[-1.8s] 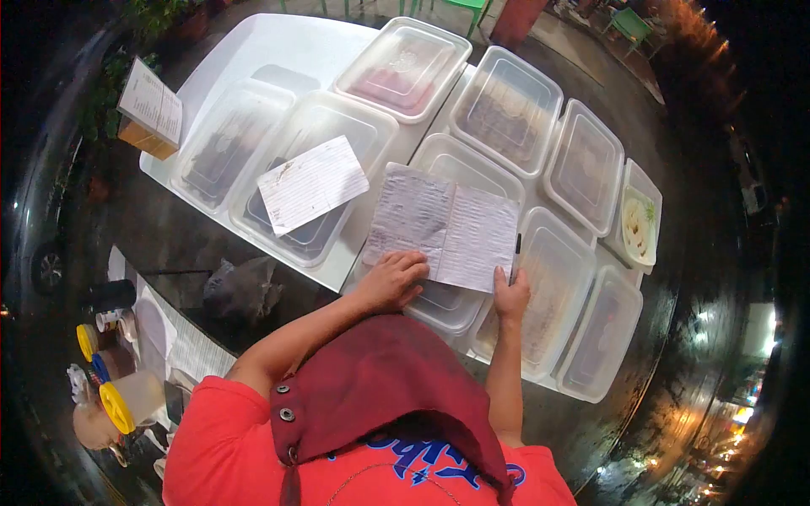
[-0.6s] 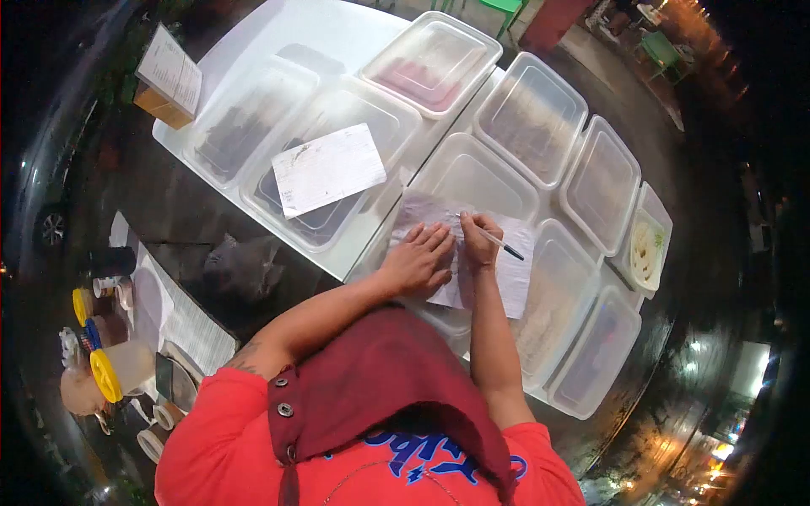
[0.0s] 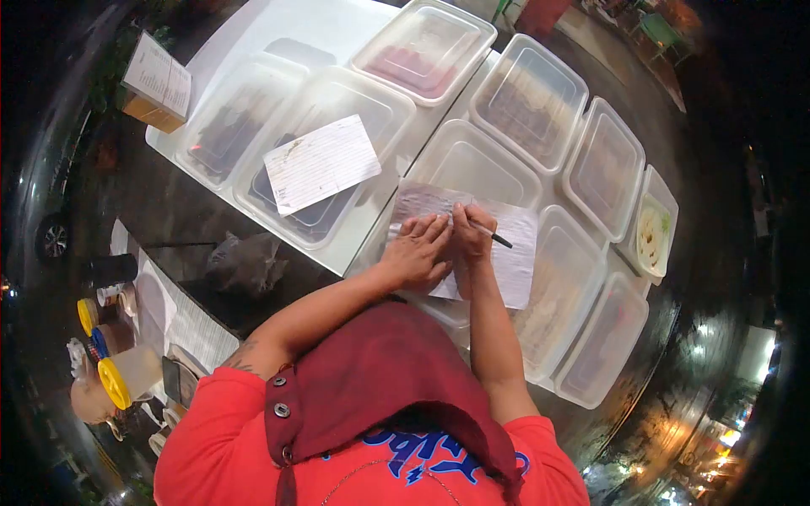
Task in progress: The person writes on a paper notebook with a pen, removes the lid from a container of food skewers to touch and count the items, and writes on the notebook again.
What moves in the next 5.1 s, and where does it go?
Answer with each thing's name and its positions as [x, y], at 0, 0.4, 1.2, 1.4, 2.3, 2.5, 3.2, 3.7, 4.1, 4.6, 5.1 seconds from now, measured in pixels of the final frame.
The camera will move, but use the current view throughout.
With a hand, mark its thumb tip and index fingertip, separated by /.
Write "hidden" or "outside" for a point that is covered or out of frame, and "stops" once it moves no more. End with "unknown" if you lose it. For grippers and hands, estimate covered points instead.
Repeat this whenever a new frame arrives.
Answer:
white pen with black cap: [487, 233] [504, 238] [499, 231] [499, 231] [502, 234] [513, 236] [471, 245] [466, 245] stops
left hand: [447, 264]/[447, 224] [446, 262]/[451, 228] [446, 484]/[488, 479] [461, 466]/[485, 456] [410, 254]/[418, 238] [410, 260]/[417, 247] [410, 263]/[419, 240] stops
right hand: [458, 205]/[462, 221] [473, 201]/[470, 219] [478, 198]/[468, 213] [477, 198]/[466, 214] [481, 202]/[469, 216] [482, 204]/[478, 216] [436, 219]/[442, 233] stops

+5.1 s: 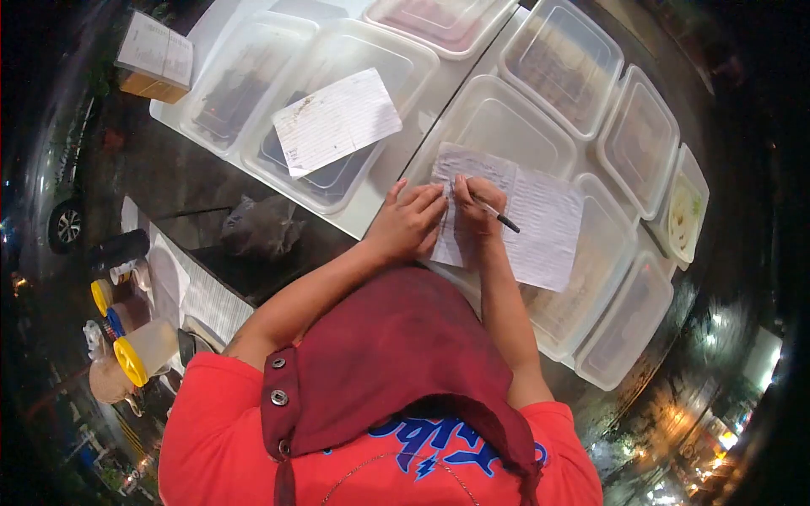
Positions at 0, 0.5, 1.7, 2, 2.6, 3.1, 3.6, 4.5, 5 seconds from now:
white pen with black cap: [494, 213] [499, 213] [512, 205] [499, 201] stops
right hand: [461, 178]/[471, 199] [465, 177]/[471, 196] [473, 169]/[474, 186] [463, 169]/[467, 187] [462, 168]/[471, 192] [465, 164]/[468, 184] [461, 166]/[463, 185] [463, 161]/[465, 174] [465, 162]/[464, 177]

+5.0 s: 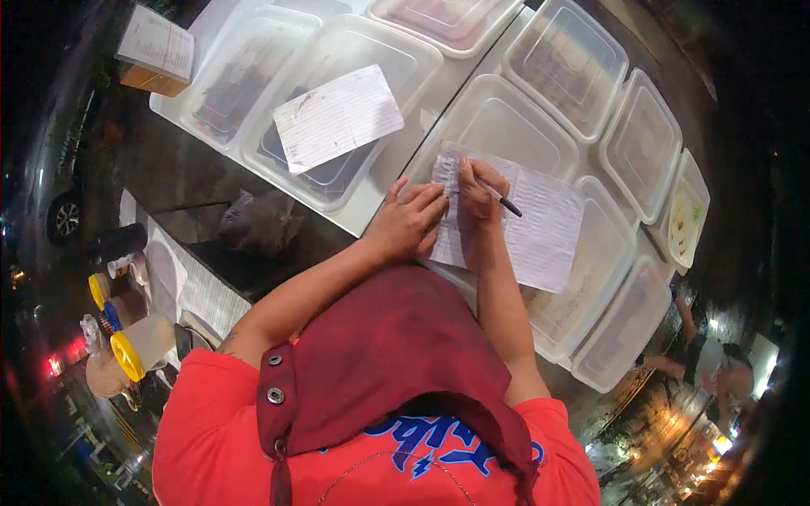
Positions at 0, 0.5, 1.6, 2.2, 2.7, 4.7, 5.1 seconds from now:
white pen with black cap: [497, 196] [510, 200] hidden [571, 258] [578, 244] [602, 222] [562, 250]
left hand: [434, 229]/[446, 201] [434, 229]/[446, 202] [436, 228]/[445, 201] [292, 124]/[265, 117] [293, 124]/[281, 107] [216, 234]/[201, 236] [432, 240]/[441, 223]
right hand: [467, 162]/[465, 177] [479, 160]/[474, 173] outside [553, 271]/[551, 267] [554, 258]/[560, 250] [585, 242]/[592, 242] [545, 267]/[553, 263]

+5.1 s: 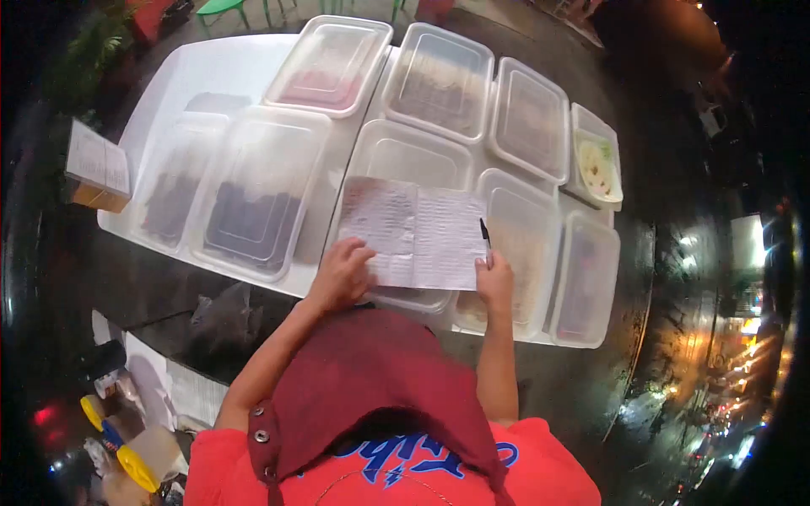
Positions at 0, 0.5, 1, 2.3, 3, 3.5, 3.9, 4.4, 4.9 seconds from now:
white pen with black cap: [486, 240] [493, 238] [498, 229] [449, 239] [436, 239] stops
left hand: [367, 275]/[369, 257] [368, 275]/[371, 260] [351, 263]/[342, 244] [351, 264]/[343, 243] [387, 270]/[391, 243] stops
right hand: [477, 261]/[484, 255] [478, 256]/[483, 256] [480, 246]/[485, 243] [425, 218]/[413, 235] [399, 220]/[408, 233] stops

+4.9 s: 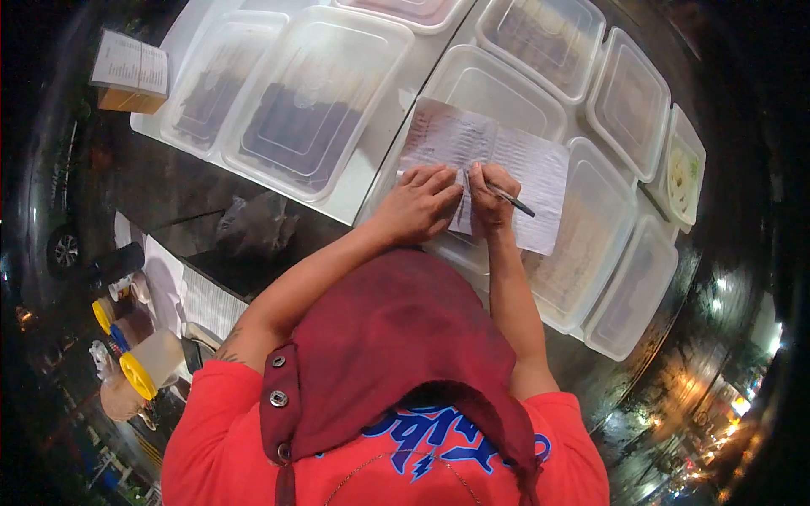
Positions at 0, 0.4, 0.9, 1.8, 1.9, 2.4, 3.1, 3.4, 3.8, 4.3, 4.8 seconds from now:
white pen with black cap: [508, 197] [509, 197] [524, 200] [512, 201] [515, 201] [514, 202] [516, 203] [517, 205] [517, 205] [533, 204] [516, 203]
right hand: [476, 164]/[482, 181] [479, 162]/[485, 180] [485, 167]/[488, 181] [480, 166]/[487, 185] [482, 166]/[488, 185] [483, 168]/[488, 185] [484, 168]/[494, 187] [485, 169]/[493, 187] [487, 168]/[495, 186] [502, 164]/[501, 181] [489, 167]/[493, 182]

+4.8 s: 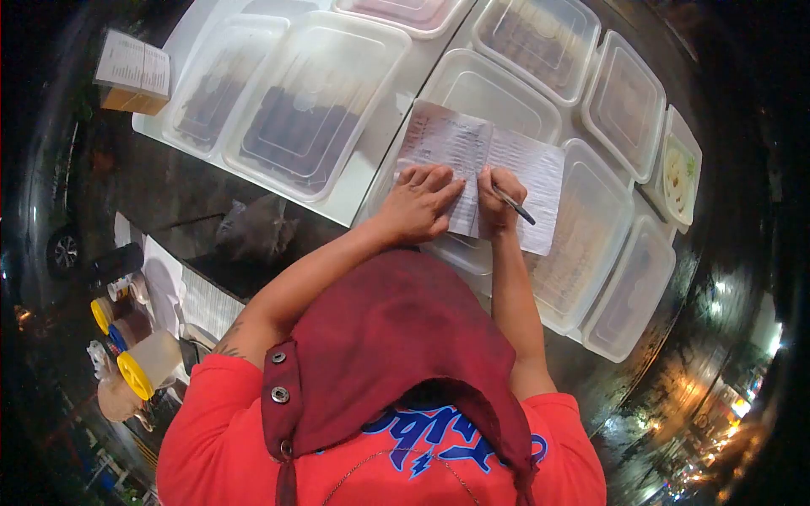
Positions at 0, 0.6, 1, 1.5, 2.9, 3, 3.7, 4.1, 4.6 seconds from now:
white pen with black cap: [511, 204] [531, 205] [527, 206] [525, 206] stops
left hand: [443, 215]/[462, 183] [442, 215]/[459, 184] [405, 199]/[408, 178] [403, 201]/[407, 179] [404, 196]/[400, 167] [396, 189]/[392, 161] [383, 188]/[390, 163] stops
right hand: [485, 168]/[489, 183] [497, 165]/[495, 180] stops

